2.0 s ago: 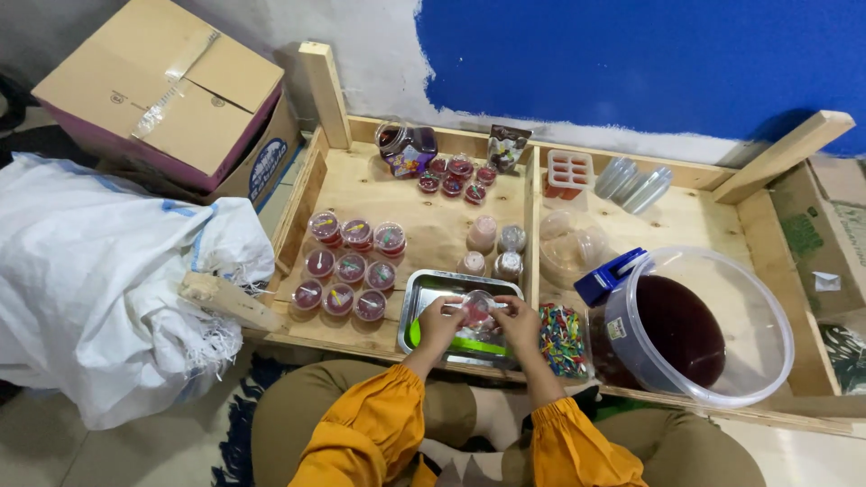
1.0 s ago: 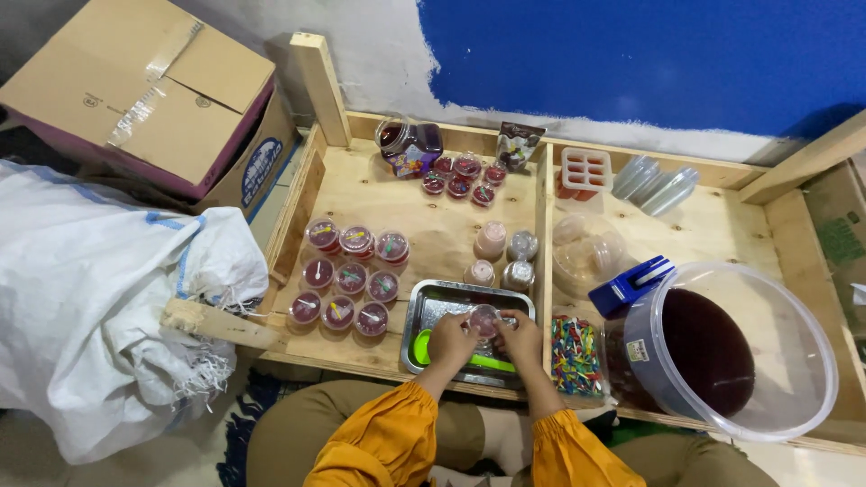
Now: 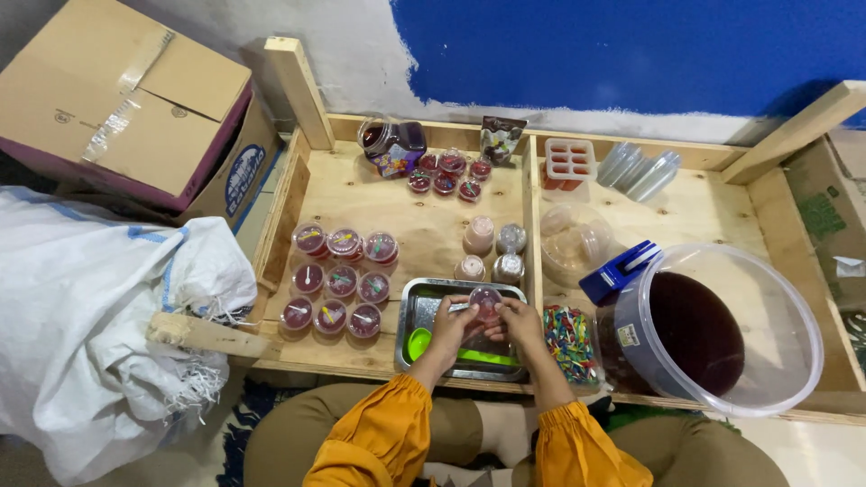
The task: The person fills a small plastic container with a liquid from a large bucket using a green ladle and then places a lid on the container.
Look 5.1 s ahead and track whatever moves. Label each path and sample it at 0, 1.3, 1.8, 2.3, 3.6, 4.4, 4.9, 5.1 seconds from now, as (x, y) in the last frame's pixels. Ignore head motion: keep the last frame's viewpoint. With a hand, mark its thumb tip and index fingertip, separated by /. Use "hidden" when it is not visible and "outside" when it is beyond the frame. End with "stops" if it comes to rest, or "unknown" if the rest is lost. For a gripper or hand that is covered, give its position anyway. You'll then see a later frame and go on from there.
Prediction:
small lidded cup of red liquid: (484, 304) (509, 331) (508, 336) (508, 336) (495, 324) (506, 323) (500, 316) (495, 313)
left hand: (478, 305)/(471, 298) (496, 327)/(490, 321) (496, 328)/(488, 326) (495, 328)/(491, 326) (481, 311)/(482, 315) (498, 330)/(493, 305) (486, 321)/(484, 301) (482, 317)/(480, 299)
right hand: (495, 304)/(498, 298) (515, 297)/(508, 317) (509, 299)/(506, 317) (506, 302)/(505, 317) (510, 314)/(503, 321) (514, 311)/(513, 320) (511, 323)/(503, 320) (507, 325)/(500, 319)

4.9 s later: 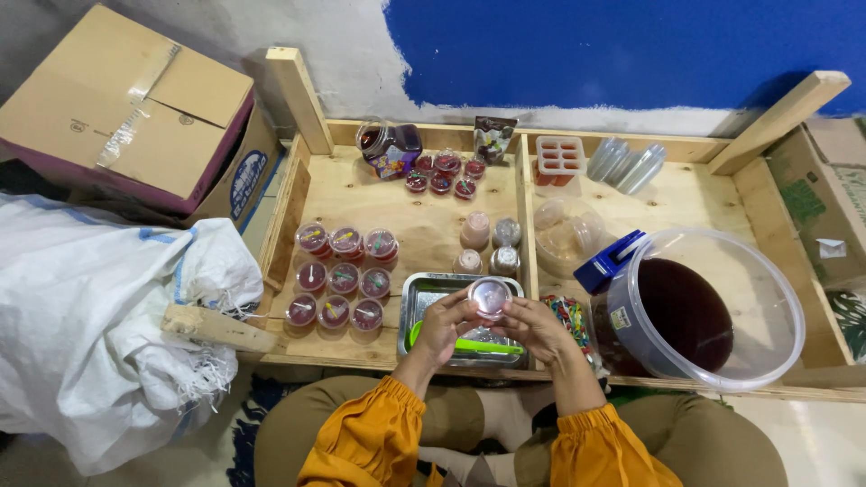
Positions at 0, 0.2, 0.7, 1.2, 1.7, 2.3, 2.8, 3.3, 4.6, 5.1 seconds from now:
right hand: (500, 303)/(494, 303) (496, 305)/(490, 302) (495, 304)/(491, 300) (494, 305)/(493, 299) (490, 310)/(487, 297) (491, 307)/(490, 298) (490, 306)/(491, 297) (489, 304)/(487, 292) (485, 295)/(484, 298) (482, 302)/(484, 299)

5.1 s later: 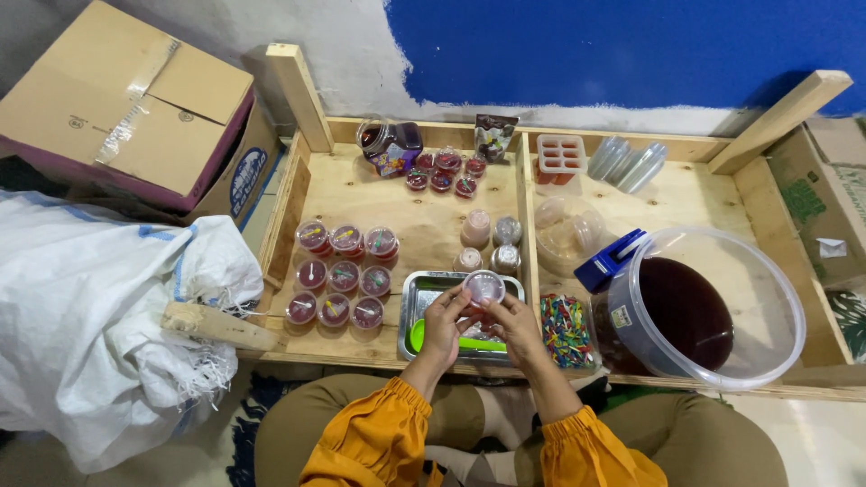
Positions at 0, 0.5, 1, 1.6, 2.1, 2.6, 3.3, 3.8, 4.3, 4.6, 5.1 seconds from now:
small lidded cup of red liquid: (483, 291) (483, 289) (487, 292) (494, 300) (499, 305) (497, 309) (496, 321) (494, 325) (494, 327) (501, 308) (491, 298)
left hand: (469, 289)/(470, 283) (472, 290)/(470, 279) (482, 298)/(472, 280) (487, 308)/(481, 287) (493, 310)/(488, 287) (486, 305)/(488, 292) (484, 311)/(490, 300) (485, 303)/(490, 304) (487, 303)/(489, 306) (506, 329)/(494, 291) (493, 311)/(480, 283)
right hand: (481, 301)/(483, 298) (482, 300)/(482, 295) (512, 278)/(489, 301) (513, 281)/(490, 307) (507, 279)/(499, 299) (508, 282)/(493, 305) (499, 292)/(490, 304) (489, 294)/(487, 304) (491, 297)/(492, 305) (502, 278)/(501, 294) (499, 283)/(493, 299)

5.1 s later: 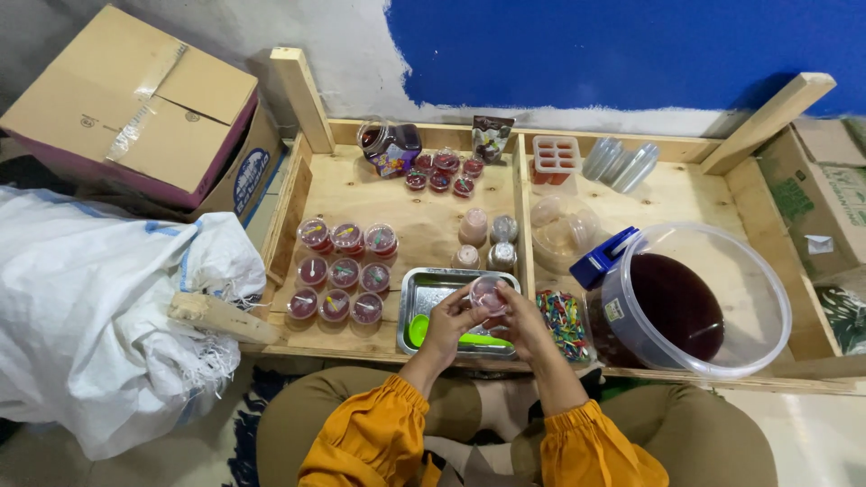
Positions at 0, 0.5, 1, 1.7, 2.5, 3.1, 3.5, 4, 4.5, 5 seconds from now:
left hand: (491, 309)/(478, 281) (470, 291)/(466, 274) (468, 294)/(469, 280) (475, 297)/(470, 280) (490, 322)/(481, 289) (490, 314)/(480, 290) stops
right hand: (497, 282)/(492, 297) (490, 293)/(487, 297) (498, 283)/(489, 297) (497, 287)/(493, 297) (507, 279)/(488, 298) (521, 270)/(515, 292) (544, 313)/(549, 307) (549, 316)/(545, 314) (554, 306)/(556, 306) (515, 275)/(520, 274)

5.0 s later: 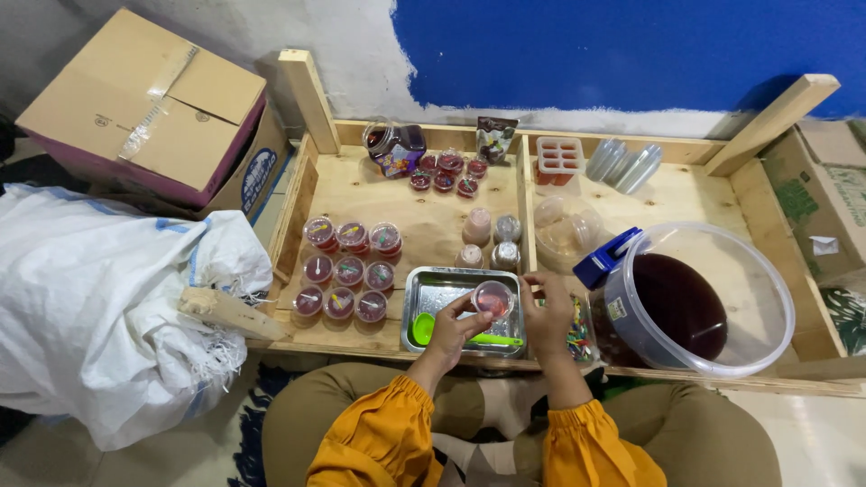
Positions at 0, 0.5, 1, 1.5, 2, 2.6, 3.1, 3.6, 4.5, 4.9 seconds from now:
small lidded cup of red liquid: (492, 300) (484, 294) (485, 293) (486, 293) (487, 291) (408, 267) (325, 268) (317, 261) (309, 260) (309, 260)
tiny blue plastic spoon: hidden (482, 292) (483, 291) (484, 292) (487, 289) (408, 268) (324, 266) (315, 260) (307, 259) (307, 259)
left hand: (495, 313)/(482, 291) (485, 303)/(477, 285) (486, 304)/(476, 280) (486, 305)/(476, 282) (486, 302)/(475, 278) (403, 271)/(392, 257) (304, 265)/(295, 282) (291, 266)/(294, 283) (328, 244)/(323, 251) (443, 249)/(438, 242)
right hand: (520, 277)/(526, 276) (486, 300)/(487, 299) (485, 304)/(487, 302) (490, 300)/(489, 295) (511, 276)/(513, 271) (425, 254)/(427, 254) (344, 261)/(347, 258) (337, 261)/(339, 260) (366, 269)/(370, 268) (464, 264)/(465, 256)

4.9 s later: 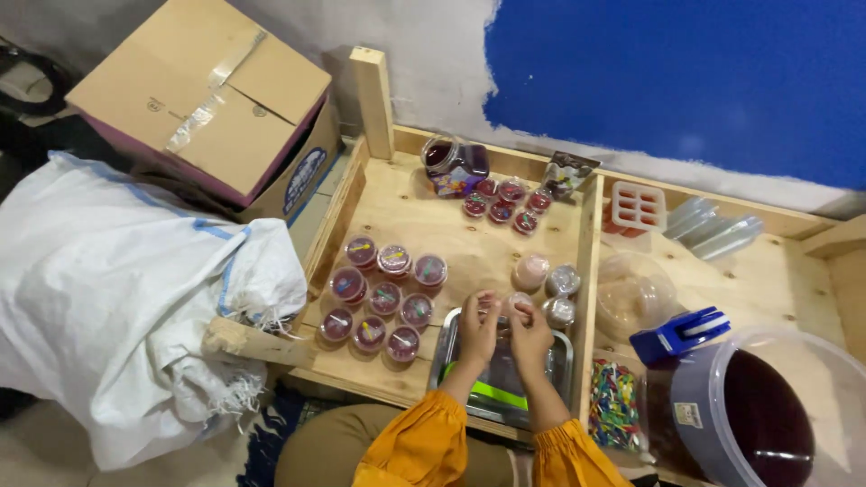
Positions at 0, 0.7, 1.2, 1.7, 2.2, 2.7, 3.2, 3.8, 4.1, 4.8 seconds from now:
green plastic ladle: (487, 390) (487, 390) (487, 390) (502, 402) (562, 396) outside (792, 405) (782, 447) (785, 424) hidden
small empty clear plastic cup: (520, 304) (522, 299) (515, 328) (505, 362) (512, 363) (536, 373) (539, 373) (544, 378) stops
left hand: (499, 302)/(493, 291) (531, 315)/(515, 290) (503, 324)/(504, 320) (530, 380)/(491, 346) (537, 388)/(503, 350) (550, 404)/(530, 360) (553, 406)/(533, 356) (558, 410)/(537, 358) (559, 410)/(537, 358) (559, 410)/(546, 365)
right hand: (514, 313)/(516, 304) (519, 315)/(534, 296) (518, 358)/(523, 328) (528, 403)/(532, 390) (579, 374)/(584, 365) outside (771, 388)/(779, 384) (761, 409)/(770, 416) (839, 408)/(821, 406) (771, 408)/(778, 411)

